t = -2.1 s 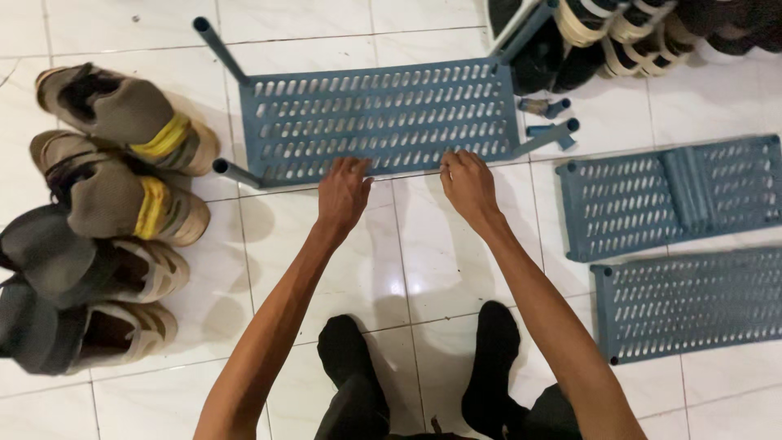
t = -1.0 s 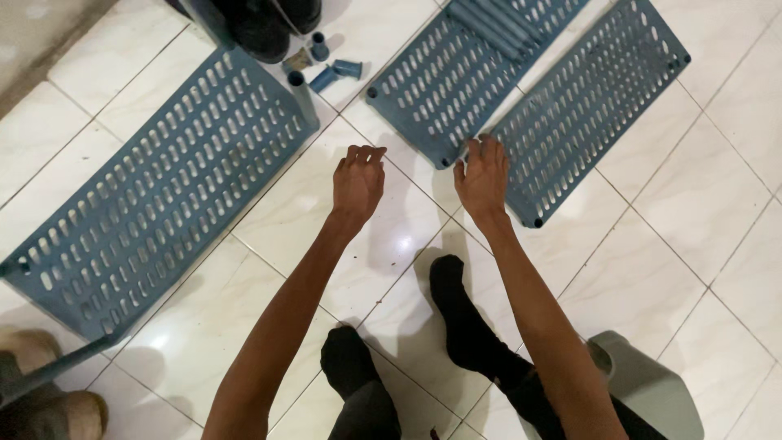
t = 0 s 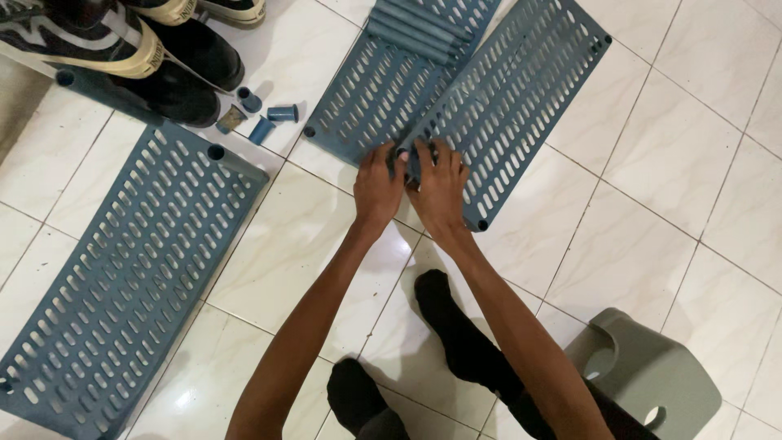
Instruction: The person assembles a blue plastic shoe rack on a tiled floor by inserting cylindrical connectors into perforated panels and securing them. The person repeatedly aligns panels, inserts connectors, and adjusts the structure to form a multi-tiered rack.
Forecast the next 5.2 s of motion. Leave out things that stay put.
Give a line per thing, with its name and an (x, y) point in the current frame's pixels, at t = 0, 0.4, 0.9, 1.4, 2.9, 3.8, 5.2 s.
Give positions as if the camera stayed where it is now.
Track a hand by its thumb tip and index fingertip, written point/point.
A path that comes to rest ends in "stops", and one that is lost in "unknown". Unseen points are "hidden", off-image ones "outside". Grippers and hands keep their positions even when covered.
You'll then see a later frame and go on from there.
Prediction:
blue perforated plastic shelf panel: (507, 108) (472, 101) (427, 115) (438, 117) (394, 79) (113, 206) outside
left hand: (403, 154)/(391, 145) (361, 140)/(346, 130) (300, 139)/(294, 123) (369, 149)/(352, 112) (274, 102)/(234, 53) outside outside
right hand: (409, 183)/(418, 141) (370, 175)/(376, 140) (437, 164)/(454, 141) (449, 167)/(475, 142) (428, 154)/(473, 120) (188, 274)/(207, 222) outside/(1, 406)

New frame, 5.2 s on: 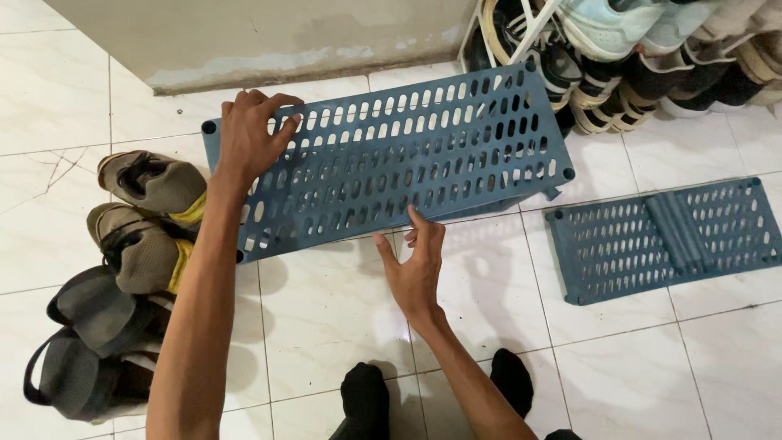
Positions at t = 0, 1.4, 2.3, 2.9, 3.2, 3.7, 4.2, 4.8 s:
blue perforated plastic shelf panel: (389, 156) (383, 151) (376, 150) (376, 160) (374, 161) stops
left hand: (296, 119)/(298, 104) (289, 108)/(294, 95) (391, 132)/(388, 105) (470, 121)/(474, 86) (515, 107)/(517, 77) (526, 79)/(509, 84) stops
right hand: (376, 238)/(410, 206) (370, 235)/(397, 199) (385, 227)/(399, 199) (543, 143)/(554, 124) (554, 116)/(559, 101) (539, 90)/(537, 78) stops

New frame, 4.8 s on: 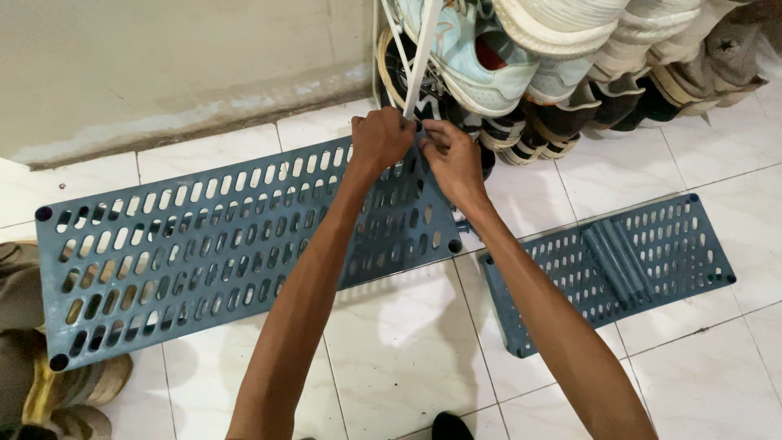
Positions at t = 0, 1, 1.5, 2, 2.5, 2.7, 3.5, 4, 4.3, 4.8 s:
blue perforated plastic shelf panel: (248, 238) (254, 239) (251, 247) (254, 239) (262, 234) (246, 238) (263, 238) (269, 232) (259, 230) (271, 223)
left hand: (411, 124)/(402, 131) (419, 128)/(407, 132) (419, 129)/(407, 132) (417, 126)/(405, 131) (328, 140)/(323, 135) (268, 150)/(261, 139) (111, 201)/(101, 191) (95, 203)/(95, 207) (82, 206)/(104, 217) (85, 210)/(98, 204)
right hand: (423, 144)/(424, 123) (424, 142)/(419, 122) (421, 142)/(416, 122) (419, 141)/(418, 123) (418, 146)/(422, 121) (379, 161)/(381, 137) (174, 240)/(180, 221) (151, 255)/(155, 235) (124, 241)/(129, 223) (77, 211)/(91, 191)

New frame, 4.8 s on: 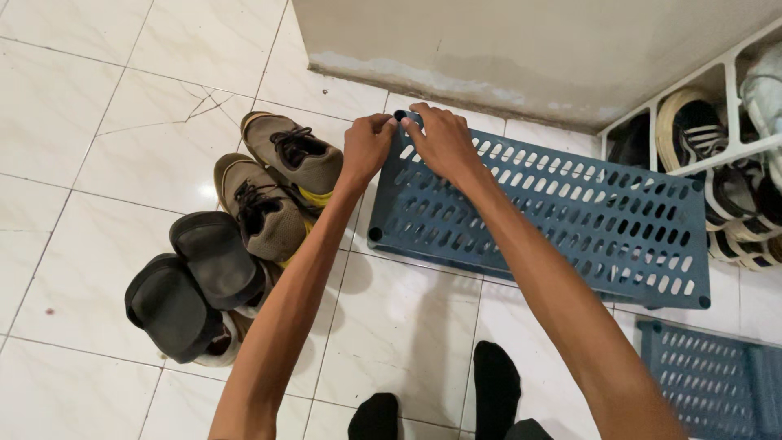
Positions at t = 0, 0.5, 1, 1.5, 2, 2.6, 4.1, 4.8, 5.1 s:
right hand: (405, 121)/(412, 109) (398, 110)/(401, 114) (398, 109)/(403, 119) (397, 110)/(410, 125) (396, 110)/(405, 120) (399, 117)/(400, 122) (395, 118)/(398, 120) stops

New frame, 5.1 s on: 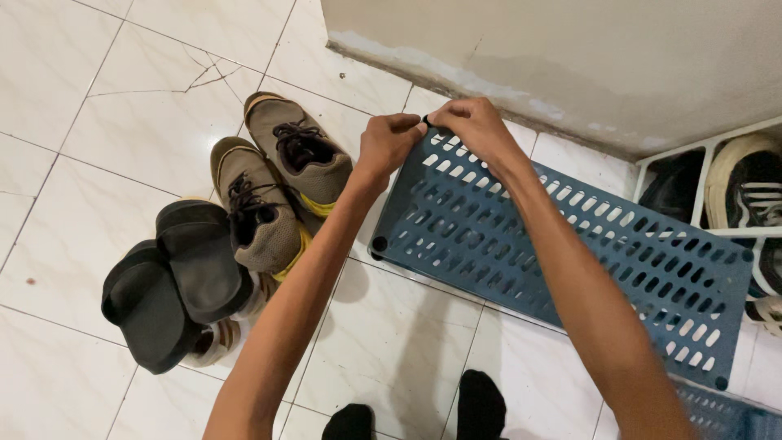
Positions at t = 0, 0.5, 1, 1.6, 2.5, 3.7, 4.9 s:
blue perforated plastic shelf panel: (566, 249) (565, 254) (561, 270) (559, 271) (552, 265) stops
left hand: (422, 127)/(416, 121) (394, 146)/(392, 144) (357, 253)/(368, 223) (382, 261)/(370, 240) (379, 256)/(368, 238) (377, 268)/(368, 249) (373, 269)/(365, 249)
right hand: (433, 115)/(429, 121) (410, 140)/(413, 127) (365, 235)/(375, 228) (366, 233)/(373, 232) (359, 232)/(367, 229) (361, 235)/(364, 233) (360, 241)/(360, 239)

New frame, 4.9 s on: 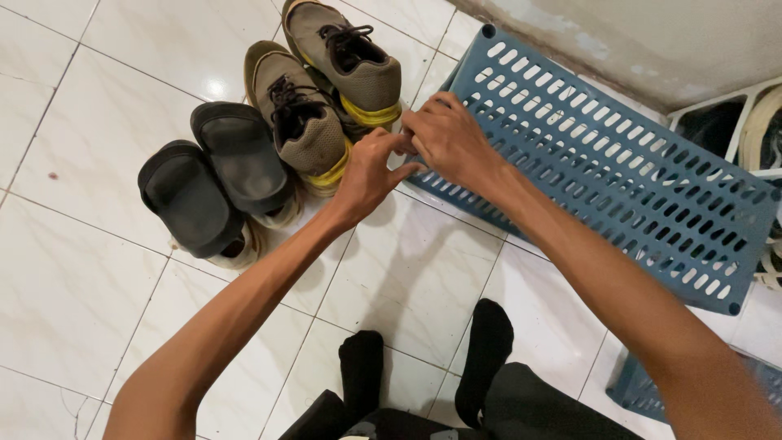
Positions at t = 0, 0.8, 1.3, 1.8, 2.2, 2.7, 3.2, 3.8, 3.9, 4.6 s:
blue perforated plastic shelf panel: (601, 166) (639, 189) (635, 193) (617, 189) (618, 184) (606, 183) (597, 183) (612, 182) (620, 184) (628, 191)
left hand: (417, 170)/(413, 148) (511, 162)/(512, 129) (636, 259)/(667, 231) (718, 327)/(757, 317) (740, 334)/(768, 330) (736, 333)/(758, 327) (730, 332)/(751, 327) (738, 337)/(753, 327) (732, 333)/(755, 324) (654, 291)/(689, 283)
right hand: (411, 137)/(411, 134) (530, 159)/(532, 132) (681, 241)/(681, 233) (759, 359)/outside (781, 345)/(752, 327) (775, 302)/(720, 312) (713, 302)/(760, 291) (710, 301)/(757, 297) (716, 304)/(777, 298) (772, 297)/(731, 312)

